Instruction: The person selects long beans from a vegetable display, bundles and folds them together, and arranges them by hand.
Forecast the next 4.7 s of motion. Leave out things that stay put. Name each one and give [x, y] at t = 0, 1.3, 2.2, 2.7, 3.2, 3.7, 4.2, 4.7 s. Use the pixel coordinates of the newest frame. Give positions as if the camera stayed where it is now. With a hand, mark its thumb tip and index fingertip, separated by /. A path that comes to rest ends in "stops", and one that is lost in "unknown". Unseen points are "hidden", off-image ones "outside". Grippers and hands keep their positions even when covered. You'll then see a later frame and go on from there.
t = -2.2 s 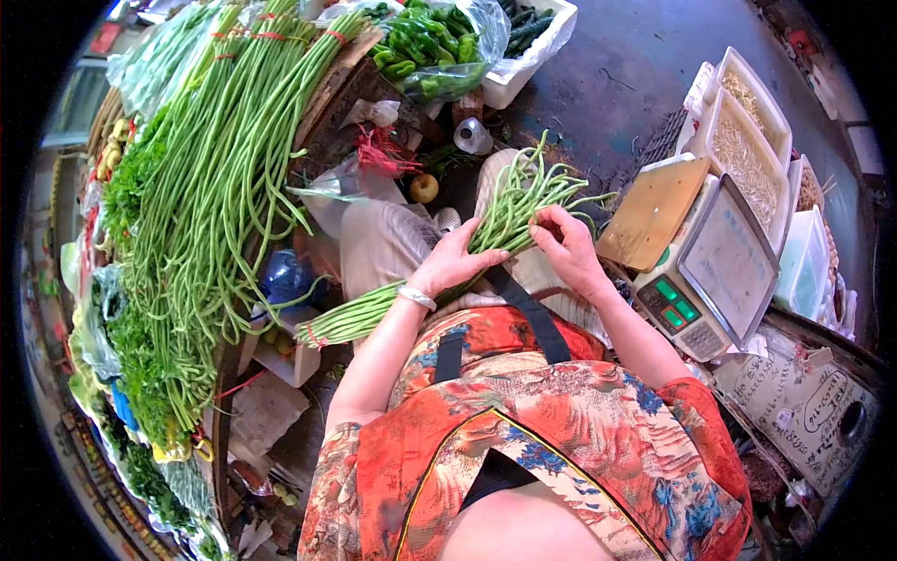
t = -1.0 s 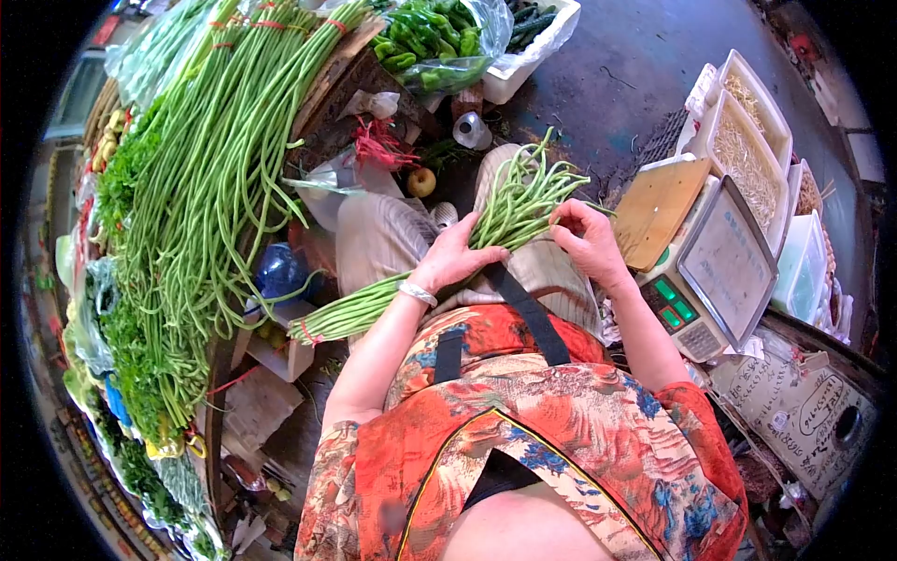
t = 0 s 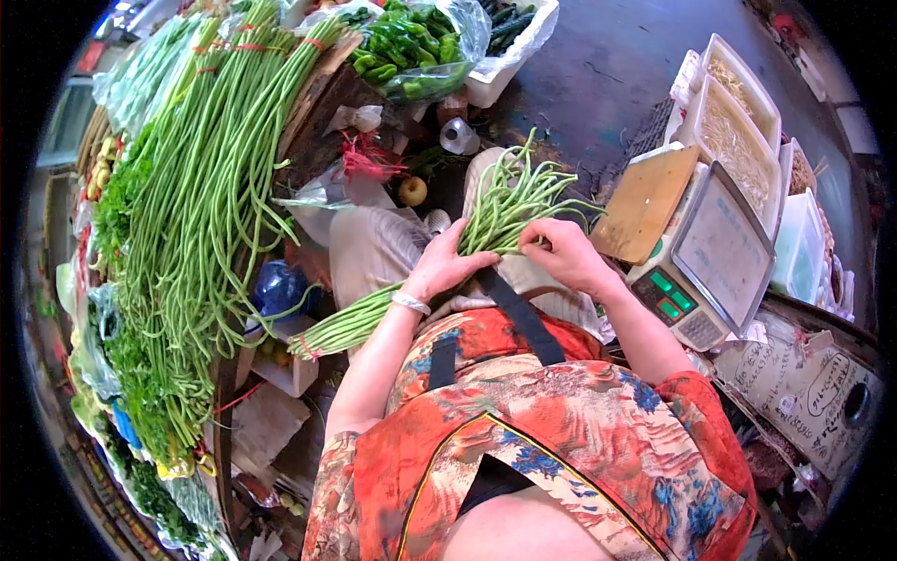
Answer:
right hand: [529, 247]/[527, 240] [538, 215]/[534, 205] [542, 228]/[543, 223] [555, 197]/[558, 201] [566, 162]/[559, 142] [565, 189]/[565, 184] [567, 171]/[563, 173] [533, 167]/[526, 149]

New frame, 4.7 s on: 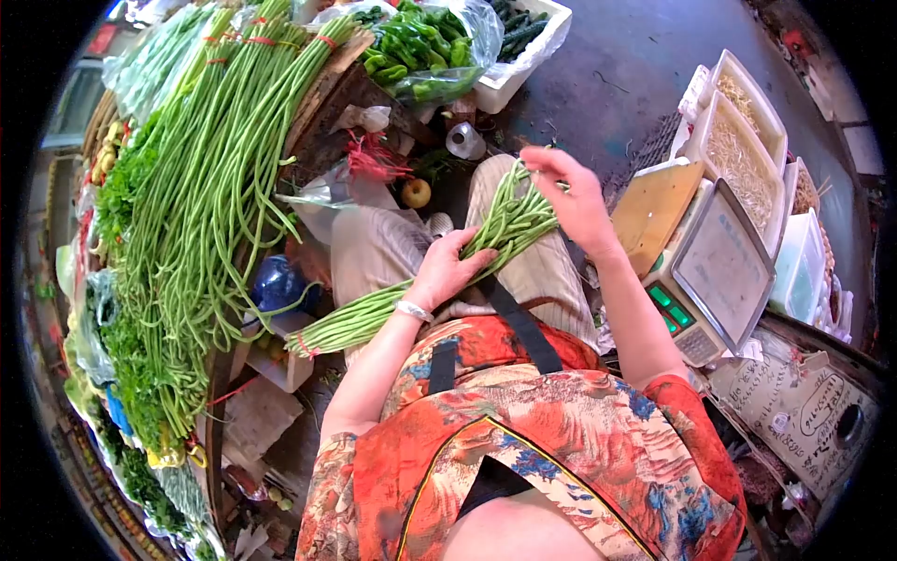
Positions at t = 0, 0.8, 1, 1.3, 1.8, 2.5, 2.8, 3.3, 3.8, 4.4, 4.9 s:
bundle of long green beans with red tie: [448, 265] [447, 265] [446, 266] [431, 284] [416, 289] [412, 281] [409, 280] [409, 281] [406, 284] [414, 287] [414, 288]
left hand: [492, 254]/[487, 232] [492, 255]/[484, 232] [492, 255]/[484, 232] [491, 255]/[484, 233] [489, 255]/[475, 245] [491, 245]/[483, 235] [489, 248]/[479, 238] [489, 254]/[477, 244] stops
right hand: [539, 177]/[533, 158] [543, 201]/[531, 205] [541, 211]/[531, 209] [544, 221]/[536, 211] [550, 190]/[539, 185] [360, 335]/[336, 321] [351, 426]/[317, 396] [337, 455]/[304, 434] [341, 447]/[310, 449] [332, 447]/[310, 441] [334, 442]/[309, 439]

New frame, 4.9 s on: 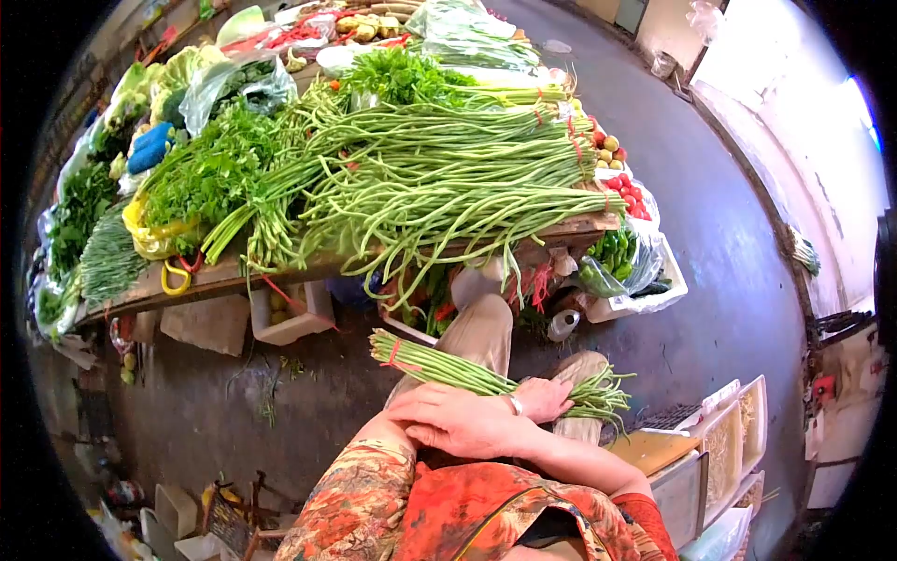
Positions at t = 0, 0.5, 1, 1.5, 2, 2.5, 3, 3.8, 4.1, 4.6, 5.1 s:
right hand: [413, 433]/[392, 413] [413, 442]/[392, 424] [415, 440]/[393, 421] [421, 437]/[400, 415] [420, 439]/[400, 418] [424, 437]/[406, 415] [425, 435]/[406, 414] [419, 433]/[407, 415] [422, 429]/[414, 414] [420, 433]/[410, 421] [422, 429]/[413, 412]

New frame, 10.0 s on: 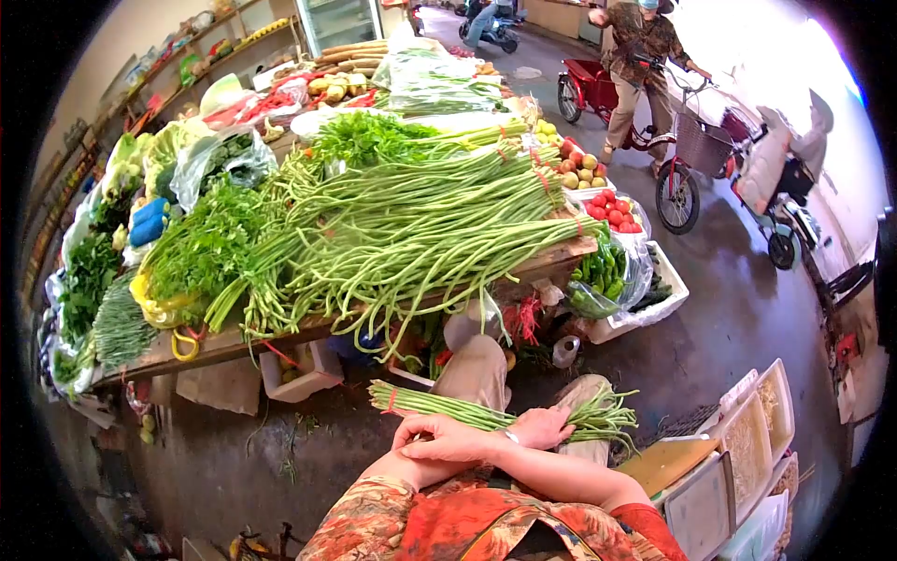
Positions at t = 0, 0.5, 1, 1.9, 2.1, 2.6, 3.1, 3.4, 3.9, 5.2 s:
right hand: [406, 455]/[399, 452] [406, 453]/[399, 450] [408, 452]/[402, 450] [412, 448]/[405, 448] [410, 448]/[405, 447] [417, 451]/[405, 449] [410, 447]/[405, 446] [422, 444]/[409, 445] [420, 440]/[409, 435] [417, 466]/[408, 456]

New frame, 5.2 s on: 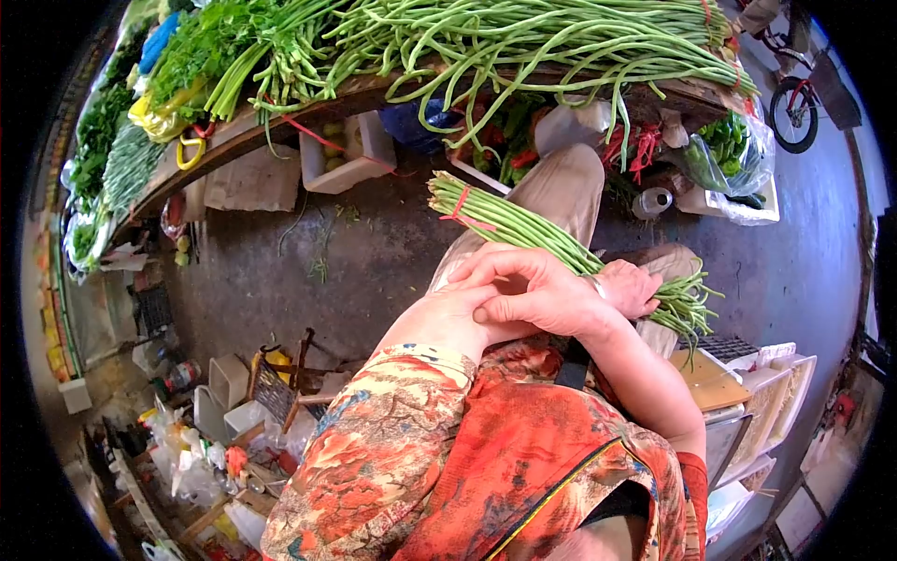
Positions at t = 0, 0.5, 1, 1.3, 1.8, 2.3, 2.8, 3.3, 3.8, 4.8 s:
right hand: [480, 318]/[470, 301] [482, 316]/[468, 298] [478, 315]/[465, 295] [485, 313]/[473, 298] [478, 313]/[471, 298] [482, 322]/[462, 297] [477, 319]/[458, 291] [470, 303]/[456, 288] stops

